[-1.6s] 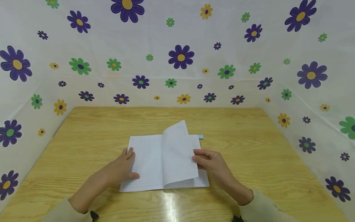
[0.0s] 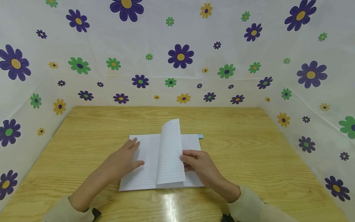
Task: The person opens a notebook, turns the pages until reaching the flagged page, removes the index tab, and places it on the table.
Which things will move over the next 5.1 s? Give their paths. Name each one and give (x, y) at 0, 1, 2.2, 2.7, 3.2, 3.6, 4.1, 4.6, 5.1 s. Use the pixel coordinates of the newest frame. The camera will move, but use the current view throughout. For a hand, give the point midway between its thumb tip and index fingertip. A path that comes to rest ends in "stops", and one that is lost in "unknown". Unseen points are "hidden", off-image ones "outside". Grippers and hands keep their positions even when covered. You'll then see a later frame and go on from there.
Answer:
left hand: (144, 151) (168, 137) (165, 144) (153, 149) (146, 155) (141, 160) (140, 163) (146, 166) (141, 168)
right hand: (181, 154) (174, 152) (177, 153) (191, 154) (197, 158) (197, 161) (196, 163) stops

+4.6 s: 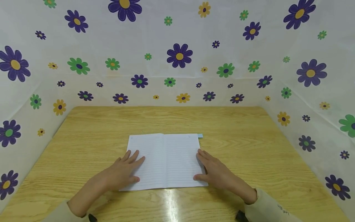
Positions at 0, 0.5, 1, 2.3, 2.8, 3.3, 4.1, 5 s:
left hand: (146, 166) (141, 167) (138, 167) unknown
right hand: (196, 163) (197, 164) (196, 164) (200, 161) (200, 156) (193, 153) (181, 154) (172, 156)

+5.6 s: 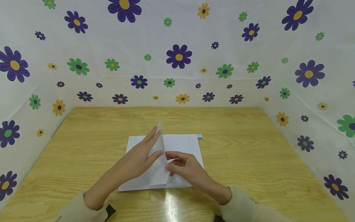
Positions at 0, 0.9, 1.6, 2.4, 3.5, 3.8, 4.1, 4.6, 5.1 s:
left hand: (163, 140) (157, 143) (142, 148) (136, 158) (138, 168) unknown
right hand: (166, 158) (174, 157) (195, 159) (196, 163) unknown

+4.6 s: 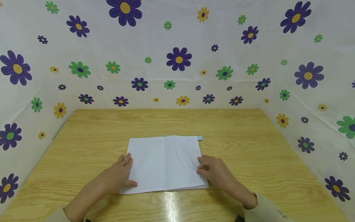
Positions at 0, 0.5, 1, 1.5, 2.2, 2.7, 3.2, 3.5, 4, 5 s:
right hand: (198, 169) (195, 165) (194, 164) (198, 156) (197, 155) (191, 155) (184, 155) (180, 155) (175, 154) (167, 155)

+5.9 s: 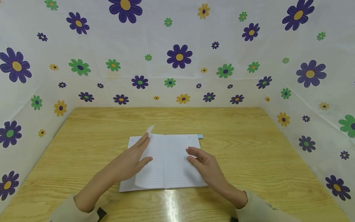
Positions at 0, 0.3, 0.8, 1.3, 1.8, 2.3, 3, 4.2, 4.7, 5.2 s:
left hand: (152, 146) (149, 150) (143, 155) (143, 160) (146, 164) (139, 165) stops
right hand: (188, 152) (192, 153) (197, 157) (197, 162) (196, 166) unknown

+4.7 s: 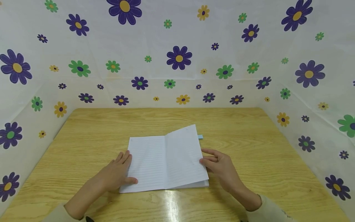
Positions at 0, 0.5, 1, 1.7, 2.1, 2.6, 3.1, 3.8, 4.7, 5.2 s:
right hand: (201, 154) (197, 153) (186, 154) (180, 153) (177, 154) (172, 154) (169, 154) (171, 156) (177, 155) (191, 155)

